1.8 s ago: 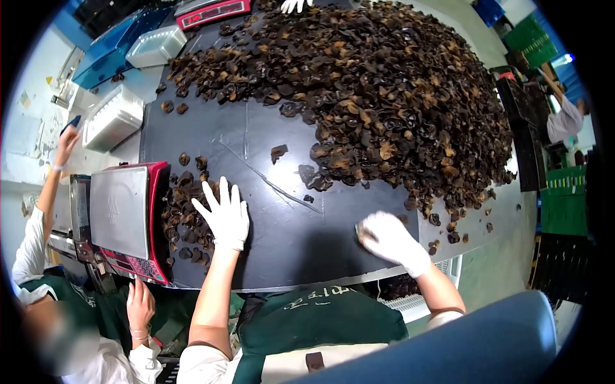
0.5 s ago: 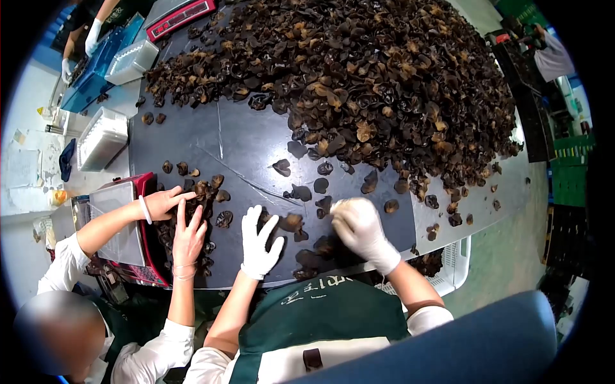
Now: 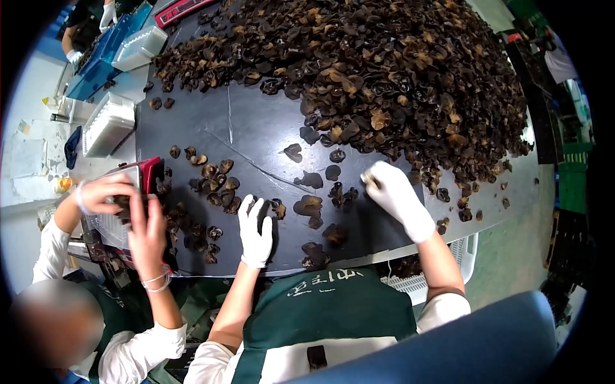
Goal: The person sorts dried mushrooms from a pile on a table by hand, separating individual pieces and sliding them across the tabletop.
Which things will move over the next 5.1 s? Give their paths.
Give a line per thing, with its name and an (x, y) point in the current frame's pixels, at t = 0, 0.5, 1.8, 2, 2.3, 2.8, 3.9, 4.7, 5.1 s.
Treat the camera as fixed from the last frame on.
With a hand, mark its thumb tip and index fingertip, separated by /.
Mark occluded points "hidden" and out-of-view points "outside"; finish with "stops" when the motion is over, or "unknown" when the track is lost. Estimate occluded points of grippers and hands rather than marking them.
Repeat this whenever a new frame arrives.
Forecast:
left hand: (267, 219)/(261, 200) (289, 155)/(289, 140) (294, 278)/(302, 269) (317, 258)/(329, 241) (281, 198)/(279, 180) (193, 178)/(189, 166) (313, 173)/(323, 157) (269, 184)/(273, 170) (271, 182)/(271, 163)
right hand: (369, 184)/(368, 181) (311, 213)/(306, 197) (331, 208)/(319, 184) (254, 224)/(237, 201) (294, 203)/(288, 180) (402, 190)/(411, 174) (365, 184)/(378, 160) (363, 193)/(377, 169) (341, 174)/(352, 152)

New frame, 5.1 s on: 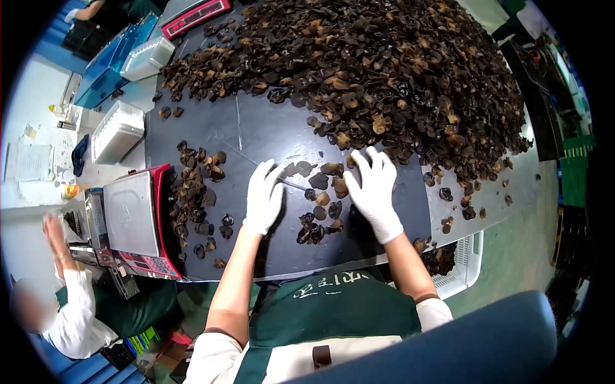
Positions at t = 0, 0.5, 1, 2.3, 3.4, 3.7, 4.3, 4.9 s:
left hand: (280, 186)/(280, 168) (264, 217)/(264, 202) (298, 238)/(294, 212) (325, 228)/(329, 213) (218, 169)/(215, 160) (295, 159)/(293, 140) (294, 199)/(302, 187) (347, 203)/(343, 173)
right hand: (347, 176)/(357, 155) (322, 250)/(322, 216) (315, 235)/(305, 199) (286, 183)/(282, 177) (429, 281)/(427, 273) (396, 204)/(395, 194) (303, 212)/(300, 194) (429, 260)/(435, 254)

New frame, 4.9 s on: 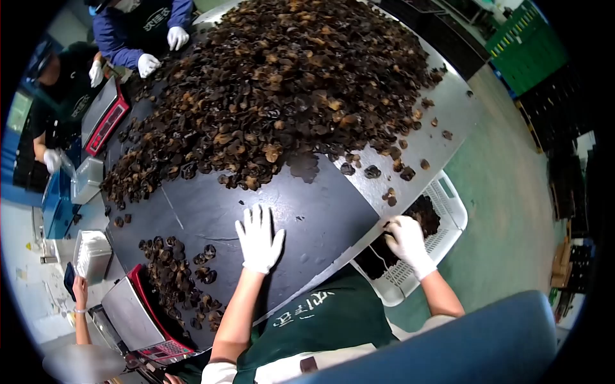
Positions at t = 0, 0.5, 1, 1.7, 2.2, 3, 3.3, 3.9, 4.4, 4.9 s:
large brown mushroom clump: hidden hidden hidden hidden hidden (278, 249) (278, 249) (281, 248) (335, 241) (322, 244)
left hand: (281, 232)/(264, 209) (346, 238)/(350, 229) (342, 256)/(351, 244) (251, 186)/(234, 168) (263, 249)/(258, 235) (249, 268)/(229, 249) (236, 263)/(222, 249) (231, 220)/(228, 207) (327, 253)/(314, 216) (316, 250)/(316, 235)
right hand: (388, 238)/(390, 230) (379, 212)/(377, 202) (285, 134)/(281, 124) (296, 156)/(292, 138) (310, 243)/(299, 228) (254, 209)/(244, 197) (300, 201)/(297, 195) (287, 241)/(283, 234) (348, 232)/(344, 227) (334, 242)/(331, 233)

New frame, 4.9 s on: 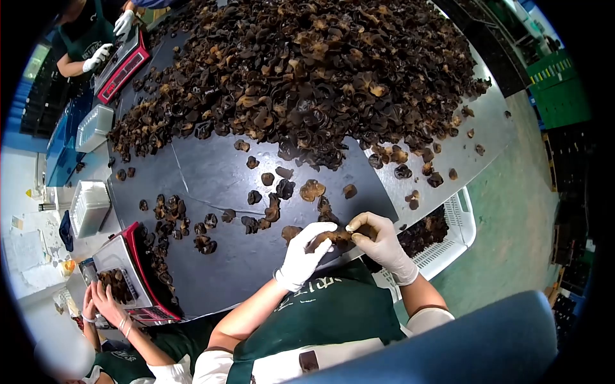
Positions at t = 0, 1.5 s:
left hand: (330, 243)/(333, 228) (294, 267)/(298, 255)
right hand: (351, 239)/(350, 230) (308, 138)/(310, 120)

